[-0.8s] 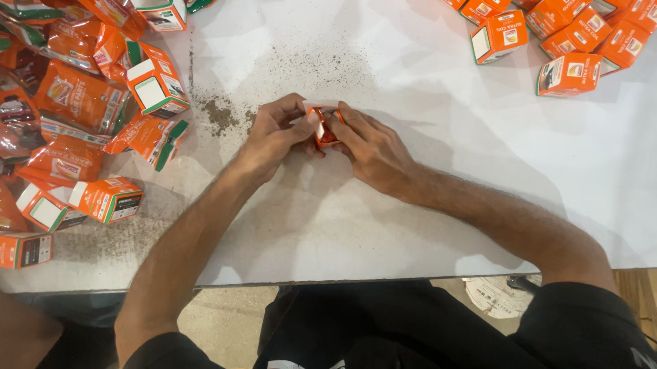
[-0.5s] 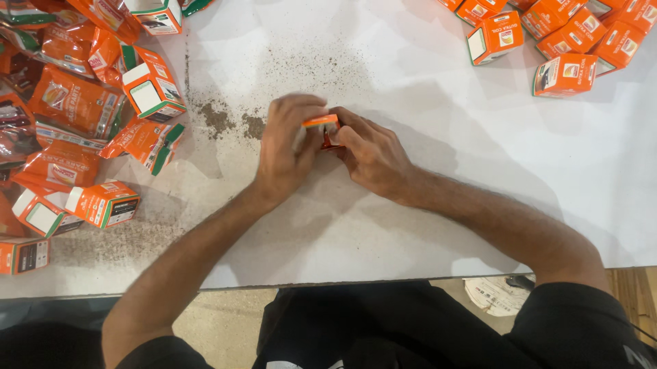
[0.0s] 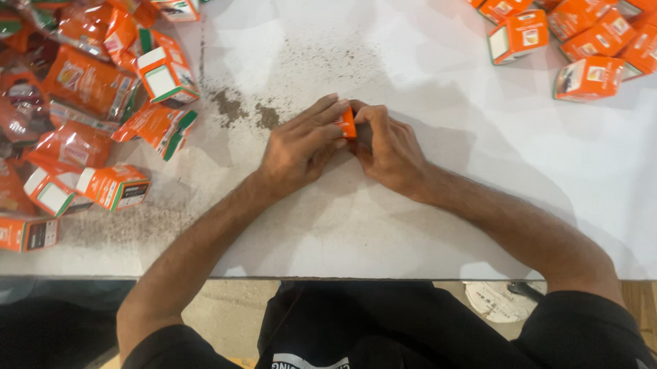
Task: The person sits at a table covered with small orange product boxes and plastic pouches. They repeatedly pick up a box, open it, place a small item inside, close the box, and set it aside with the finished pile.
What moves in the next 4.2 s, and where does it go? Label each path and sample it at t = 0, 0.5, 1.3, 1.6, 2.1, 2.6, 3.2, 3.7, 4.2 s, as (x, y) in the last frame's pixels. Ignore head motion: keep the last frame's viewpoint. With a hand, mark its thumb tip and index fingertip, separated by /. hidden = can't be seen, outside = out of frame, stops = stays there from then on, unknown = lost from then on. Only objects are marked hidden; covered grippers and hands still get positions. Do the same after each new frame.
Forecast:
orange product box: (345, 125) (428, 5) (437, 6) stops
orange product box: (166, 74) (169, 69) (317, 141) (335, 144) (323, 154) (317, 153) (312, 143) (319, 152) (321, 152)
orange plastic pouch: (125, 39) (125, 39) (210, 124) (310, 165) (318, 153) (310, 144) (314, 147) hidden hidden
left hand: (346, 144)/(339, 134) (206, 85)/(148, 62) (231, 149)/(230, 133) (328, 176)/(300, 175) (320, 155)/(318, 145) (302, 165)/(293, 106) (306, 162)/(309, 131) (315, 153)/(316, 129) (320, 169)/(316, 159)
right hand: (348, 143)/(363, 120) (339, 119)/(367, 59) (329, 164)/(325, 119) (336, 159)/(324, 126) (322, 174)/(322, 129) (329, 171)/(326, 129) (332, 170)/(318, 137) (333, 170)/(338, 141) (334, 168)/(342, 134)

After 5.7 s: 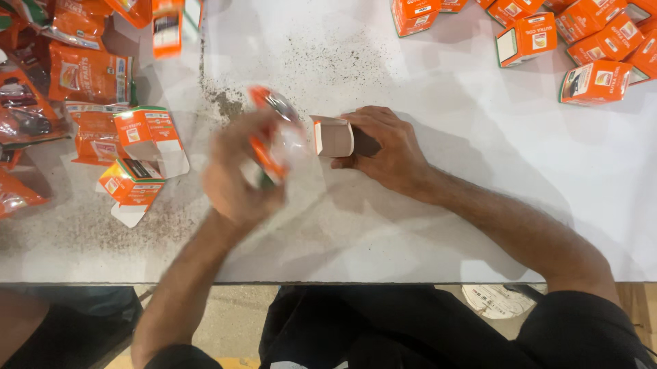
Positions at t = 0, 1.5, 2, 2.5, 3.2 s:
orange product box: (334, 137) (328, 139) (334, 143) (334, 142) (414, 25)
orange plastic pouch: (275, 135) (326, 136) hidden hidden hidden
orange product box: (174, 25) (174, 25) (174, 25) (174, 25) (235, 36)
left hand: (284, 143)/(272, 125) (317, 144)/(315, 131) (327, 149)/(332, 130) (334, 165)/(328, 152) (254, 61)/(235, 32)
right hand: (339, 164)/(344, 121) (334, 164)/(340, 114) (336, 160)/(342, 134) (346, 156)/(358, 130) (332, 126)/(342, 77)

